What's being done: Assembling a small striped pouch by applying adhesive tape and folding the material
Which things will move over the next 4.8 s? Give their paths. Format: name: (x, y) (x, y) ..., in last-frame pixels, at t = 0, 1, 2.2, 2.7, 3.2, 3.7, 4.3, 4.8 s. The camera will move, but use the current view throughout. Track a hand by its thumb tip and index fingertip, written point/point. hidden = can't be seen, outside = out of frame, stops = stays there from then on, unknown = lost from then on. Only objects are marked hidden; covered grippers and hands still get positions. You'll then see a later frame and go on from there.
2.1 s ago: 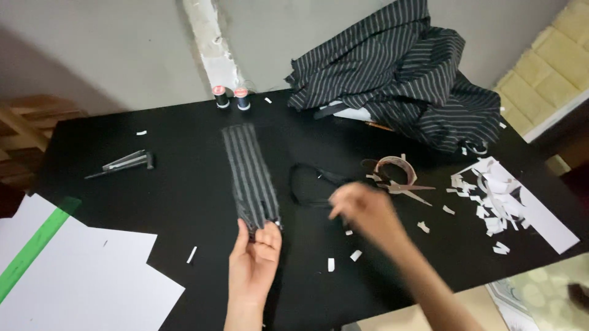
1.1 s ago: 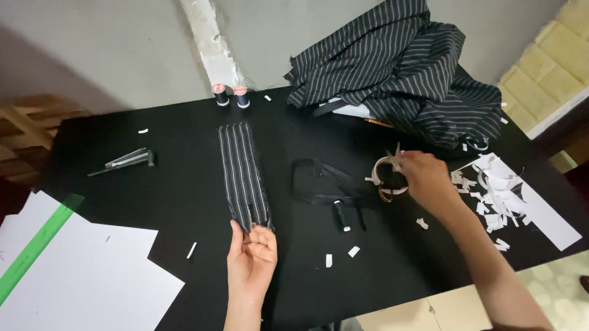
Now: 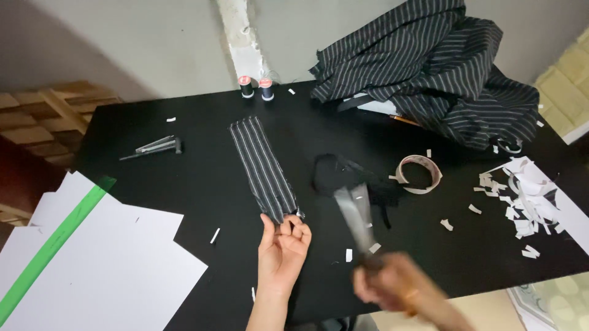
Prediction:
small black striped fabric pouch: (265, 170) (266, 182) (266, 189) (247, 197) (265, 199) stops
scissors with orange and black handles: (372, 256) (304, 263) (308, 262) (308, 269) (303, 282) stops
left hand: (264, 217)/(275, 223) (273, 227)/(281, 235) (282, 240)/(293, 251) (278, 244)/(269, 234) (280, 247)/(280, 248) (283, 251)/(283, 255) stops
right hand: (380, 273)/(361, 288) (294, 279)/(316, 295) (300, 277)/(318, 296) (301, 283)/(322, 300) (291, 294)/(311, 311) (287, 300)/(307, 318) (287, 299)/(308, 317) (289, 299)/(314, 317)

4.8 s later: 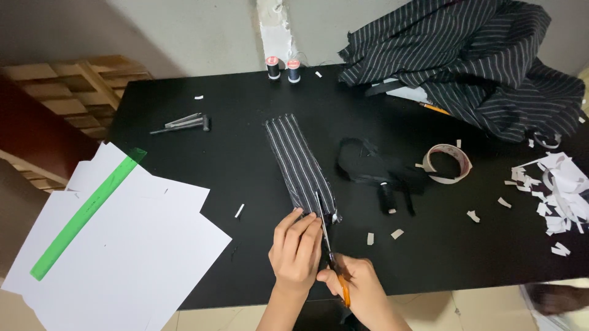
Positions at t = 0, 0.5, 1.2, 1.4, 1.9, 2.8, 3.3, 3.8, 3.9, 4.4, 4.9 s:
scissors with orange and black handles: (331, 255) (332, 254) (330, 251) (329, 249) (325, 240) (324, 239) (324, 239) (330, 254) (329, 252) (326, 250) (326, 247)
left hand: (318, 220)/(318, 222) (319, 221)/(318, 224) (319, 223)/(317, 224) (317, 224)/(314, 223) (314, 229)/(313, 225) (311, 227)/(311, 227) (311, 228)/(311, 227) (304, 223)/(305, 224) stops
right hand: (315, 269)/(339, 288) (318, 269)/(337, 288) (318, 266)/(337, 281) (324, 265)/(320, 263) (317, 254)/(333, 277) (312, 255)/(341, 269) (313, 259)/(335, 276) (334, 271)/(335, 294) (328, 265)/(334, 288) (323, 264)/(334, 289) (321, 263)/(334, 285)

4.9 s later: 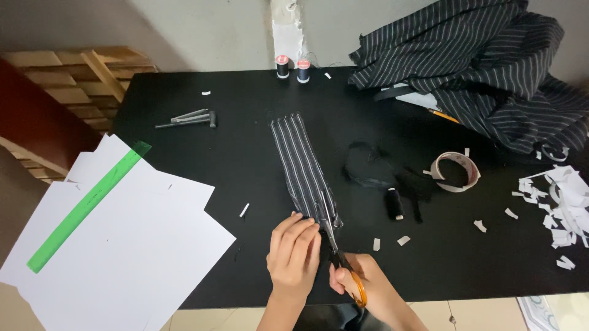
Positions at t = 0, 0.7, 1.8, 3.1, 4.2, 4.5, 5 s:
small black striped fabric pouch: (305, 171) (308, 173) (309, 173) (333, 173) (335, 180) stops
scissors with orange and black handles: (336, 251) (334, 239) (335, 236) (358, 241) (353, 249) (353, 253) (337, 266)
left hand: (315, 226)/(316, 229) (318, 231)/(321, 232) (322, 233)/(322, 233) (291, 209)/(297, 200) (284, 205)/(294, 208) (285, 205)/(295, 209) (298, 217)/(306, 219)
right hand: (331, 267)/(342, 290) (325, 256)/(343, 276) (324, 253)/(345, 273) (373, 243)/(386, 283) (377, 258)/(381, 290) (368, 269)/(380, 295) (331, 281)/(340, 298)

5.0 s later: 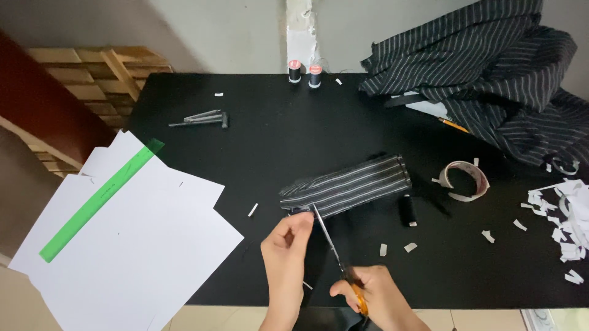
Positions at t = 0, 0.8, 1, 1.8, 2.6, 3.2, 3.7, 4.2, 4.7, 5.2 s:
small black striped fabric pouch: (346, 186) (346, 192) (346, 193) (348, 193) (347, 192) (349, 191) (358, 197) (354, 189) (362, 196) (362, 198)
scissors with orange and black handles: (344, 270) (338, 275) (337, 273) (339, 263) (339, 262) (345, 258) (389, 258) (370, 259) (396, 268) (394, 267)
left hand: (308, 220)/(316, 222) (309, 215)/(312, 225) (310, 215)/(312, 228) (317, 222)/(318, 229) (318, 222)/(319, 228) (317, 221)/(322, 226) (314, 227)/(334, 197) (346, 229)/(338, 199) (374, 256)/(372, 230) (369, 254)/(372, 231)
right hand: (337, 286)/(347, 302) (340, 298)/(352, 319) (332, 294)/(342, 315) (326, 277)/(339, 292) (327, 275)/(339, 292) (340, 279)/(350, 288) (393, 275)/(421, 290) (364, 284)/(373, 303) (389, 285)/(398, 305) (387, 283)/(408, 297)

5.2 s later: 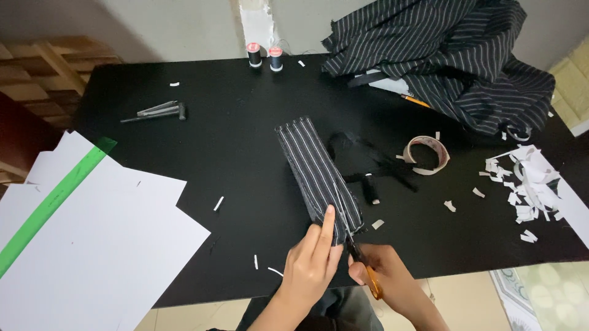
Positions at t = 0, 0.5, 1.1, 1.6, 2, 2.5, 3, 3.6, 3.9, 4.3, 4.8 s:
small black striped fabric pouch: (319, 179) (317, 180) (316, 180) (316, 181) (316, 181) (306, 176) (310, 177) (327, 179) (321, 176) (319, 175) (326, 176)
scissors with orange and black handles: (353, 246) (351, 246) (350, 247) (349, 247) (349, 248) (432, 225) (423, 223) stops
left hand: (331, 235)/(331, 212) (330, 238)/(330, 214) (333, 241)/(328, 215) (331, 239)/(328, 216) (332, 240)/(326, 215) (309, 229)/(309, 208) (318, 230)/(314, 208) (323, 234)/(323, 210) (321, 228)/(315, 203) (314, 227)/(311, 204) (318, 227)/(315, 207)
right hand: (349, 262)/(372, 273) (347, 266)/(372, 274) (346, 269)/(367, 278) (340, 265)/(373, 277) (349, 273)/(369, 284) (418, 240)/(442, 249) (377, 226)/(374, 214) (351, 215)/(345, 226) (353, 229)/(354, 242) (493, 195)/(498, 206) (446, 235)/(457, 225)

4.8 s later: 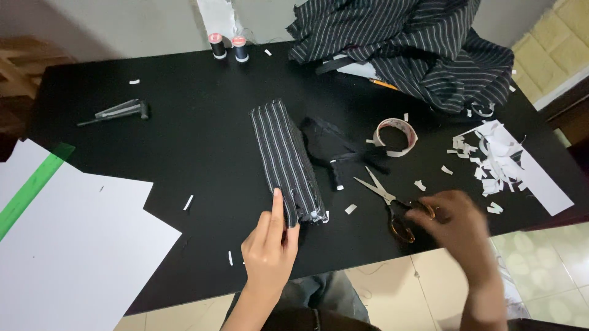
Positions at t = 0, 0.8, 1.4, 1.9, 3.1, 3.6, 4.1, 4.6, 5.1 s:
small black striped fabric pouch: (287, 164) (276, 168) (278, 170) (281, 174) (280, 174) (278, 170) (272, 166) (271, 172) (271, 172)
scissors with orange and black handles: (393, 202) (383, 248) (314, 253) (309, 238) (306, 239) (324, 258) (414, 201) (409, 199) (409, 199)
left hand: (283, 215)/(278, 195) (275, 219)/(265, 206) (292, 226)/(285, 204) (296, 232)/(289, 209) (293, 232)/(283, 210) (286, 227)/(281, 207) (276, 220)/(269, 201) (284, 224)/(271, 203) (276, 228)/(266, 208)
right hand: (414, 212)/(424, 202) (396, 262)/(392, 255) (310, 271)/(327, 291) (312, 259)/(324, 279) (308, 260)/(320, 276) (328, 275)/(342, 294) (411, 222)/(428, 225) (292, 212)/(287, 209) (284, 202)/(278, 207)

